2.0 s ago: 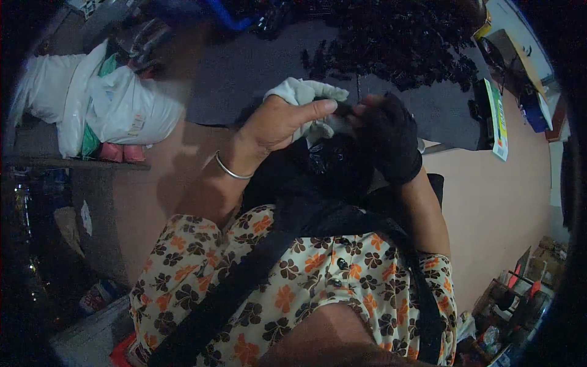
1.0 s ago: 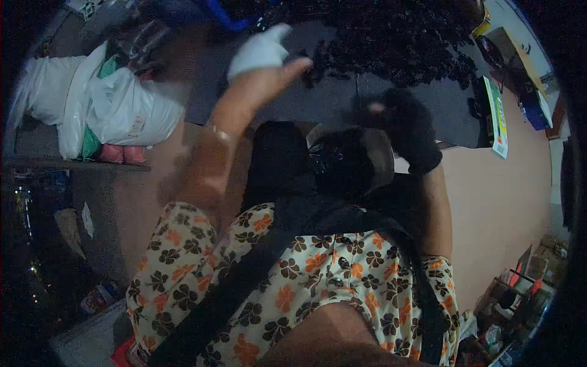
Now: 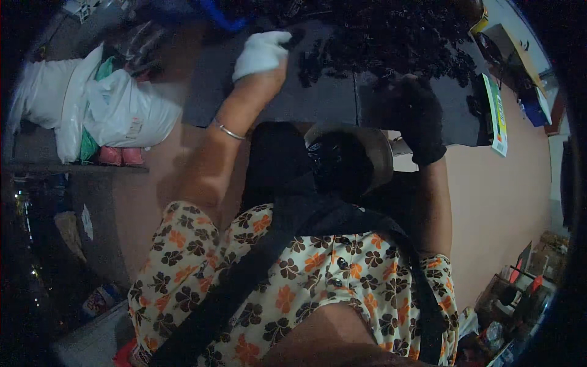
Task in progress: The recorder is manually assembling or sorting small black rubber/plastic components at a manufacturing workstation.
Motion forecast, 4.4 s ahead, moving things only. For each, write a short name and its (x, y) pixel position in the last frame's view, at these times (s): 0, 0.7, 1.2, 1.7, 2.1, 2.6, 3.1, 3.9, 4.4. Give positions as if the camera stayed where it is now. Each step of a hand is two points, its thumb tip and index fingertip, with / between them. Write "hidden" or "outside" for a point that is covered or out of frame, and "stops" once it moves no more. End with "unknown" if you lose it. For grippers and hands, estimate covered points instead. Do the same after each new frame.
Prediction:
black plastic clip: (292, 41) (346, 98) (344, 96) (346, 114) (337, 118) hidden hidden hidden hidden
black plastic clip: hidden (290, 43) (290, 43) (290, 43) (290, 43) (295, 50) (300, 57) (334, 85) (334, 98)
left hand: (283, 44)/(285, 34) (336, 94)/(347, 90) (339, 108)/(349, 90) (344, 115)/(357, 92) (335, 124)/(344, 110) (298, 50)/(298, 42) (296, 62)/(305, 48) (331, 98)/(338, 82) (334, 98)/(335, 87)
right hand: (395, 97)/(393, 81) (358, 111)/(358, 98) (355, 117)/(359, 102) (353, 106)/(350, 109) (342, 126)/(349, 114) (378, 99)/(381, 79) (369, 98)/(373, 77) (362, 109)/(362, 101) (360, 115)/(358, 105)

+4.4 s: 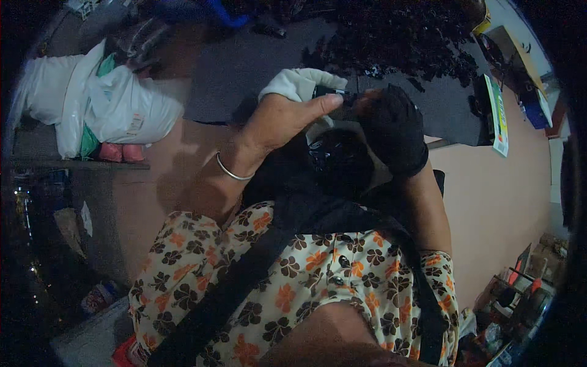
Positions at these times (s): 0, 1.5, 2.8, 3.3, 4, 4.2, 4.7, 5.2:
black plastic clip: hidden (300, 48) (348, 106) hidden hidden hidden hidden hidden
black plastic clip: hidden hidden hidden hidden (312, 40) (331, 53) (344, 72) (345, 72)
left hand: (336, 96)/(338, 84) (298, 57)/(296, 47) (342, 107)/(351, 95) outside (313, 44)/(317, 30) (323, 60)/(330, 40) (340, 84)/(350, 62) (334, 81)/(342, 64)
right hand: (363, 113)/(361, 102) (382, 90)/(388, 67) (351, 115)/(352, 95) (381, 88)/(385, 70) (379, 77)/(377, 64) (370, 75)/(367, 62) (365, 73)/(357, 68) (369, 77)/(367, 65)

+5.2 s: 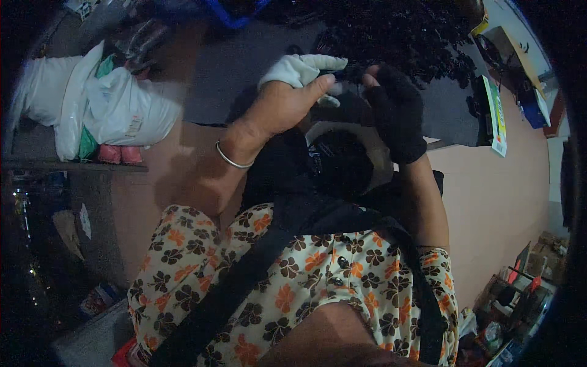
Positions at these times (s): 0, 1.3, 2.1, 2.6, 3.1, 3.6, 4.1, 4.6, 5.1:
black plastic clip: hidden hidden (310, 30) (376, 83) (373, 102) (373, 91) (364, 110) hidden hidden
left hand: (334, 84)/(342, 67) (329, 89)/(331, 61) (304, 35)/(307, 25) (362, 86)/(376, 71) (370, 115)/(384, 91) (357, 104)/(361, 88) (360, 121)/(360, 105) (322, 96)/(322, 74) (295, 63)/(299, 52)
right hand: (369, 80)/(367, 68) (371, 130)/(376, 118) (390, 88)/(396, 81) (400, 103)/(402, 93) (395, 122)/(394, 115) (390, 113)/(392, 108) (374, 113)/(378, 106) (377, 117)/(380, 105) (361, 89)/(360, 71)

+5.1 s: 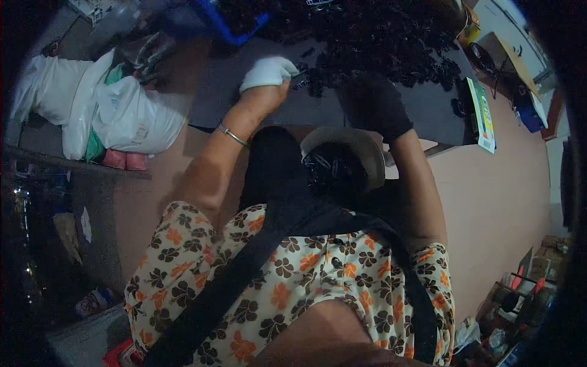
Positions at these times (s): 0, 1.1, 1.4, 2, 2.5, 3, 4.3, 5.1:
black plastic clip: (297, 76) (327, 86) (342, 108) (337, 107) (339, 108) (345, 129) hidden hidden
black plastic clip: hidden hidden hidden hidden hidden hidden (314, 52) (344, 86)
left hand: (290, 76)/(295, 67) (323, 101)/(329, 85) (339, 119)/(345, 97) (324, 111)/(332, 100) (333, 106)/(345, 99) (336, 128)/(345, 120) (306, 55)/(312, 54) (337, 82)/(345, 81)
right hand: (350, 99)/(349, 82) (352, 106)/(355, 97) (352, 99)/(346, 104) (344, 110)/(348, 92) (354, 116)/(352, 102) (350, 136)/(356, 124) (348, 94)/(350, 74) (358, 97)/(356, 94)

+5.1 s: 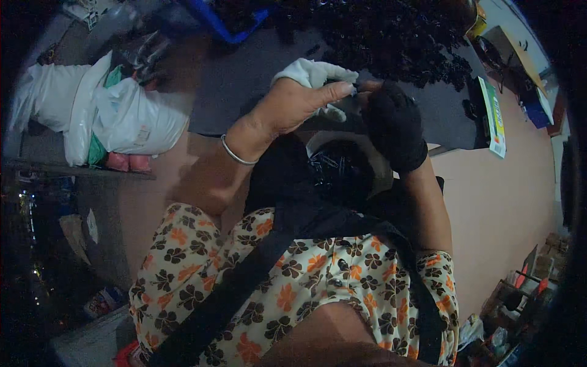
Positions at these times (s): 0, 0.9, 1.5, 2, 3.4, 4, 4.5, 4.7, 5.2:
black plastic clip: (352, 88) (347, 105) hidden hidden hidden hidden hidden hidden hidden
black plastic clip: hidden hidden (304, 44) (304, 49) (358, 125) hidden hidden hidden hidden
black plastic clip: hidden hidden hidden hidden hidden hidden hidden (309, 32) (317, 62)
left hand: (345, 84)/(354, 82) (340, 109)/(350, 98) (301, 47)/(300, 35) (289, 54)/(293, 48) (347, 115)/(346, 93) (308, 28)/(311, 21) (319, 41)/(316, 30) (305, 38)/(307, 27) (305, 69)/(313, 57)
right hand: (367, 99)/(365, 96) (357, 104)/(366, 89) (361, 92)/(364, 79) (352, 99)/(350, 83) (367, 134)/(370, 119) (384, 88)/(387, 75) (394, 92)/(393, 80) (390, 100)/(391, 83) (369, 113)/(365, 98)

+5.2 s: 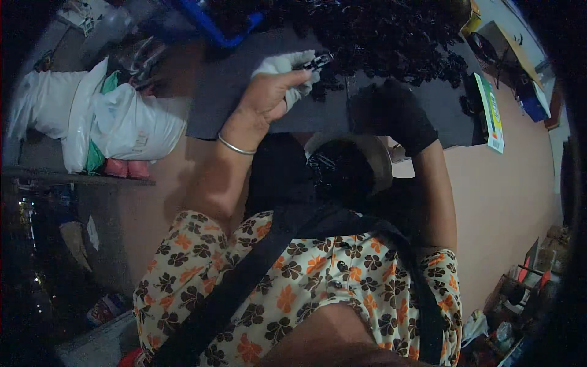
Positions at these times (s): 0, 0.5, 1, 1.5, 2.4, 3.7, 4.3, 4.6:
black plastic clip: (317, 62) (341, 88) (345, 94) (337, 99) (353, 110) hidden hidden hidden
black plastic clip: hidden hidden hidden hidden hidden hidden (317, 29) (354, 77)
left hand: (306, 70)/(313, 58) (335, 96)/(343, 77) (338, 104)/(343, 85) (352, 106)/(355, 95) (341, 112)/(348, 97) (324, 31)/(328, 22) (311, 37)/(308, 33) (340, 66)/(354, 61)
right hand: (369, 112)/(365, 97) (367, 96)/(359, 91) (365, 95)/(358, 90) (353, 120)/(343, 99) (360, 122)/(363, 102) (376, 101)/(371, 88) (379, 103)/(380, 93) (379, 96)/(380, 89)

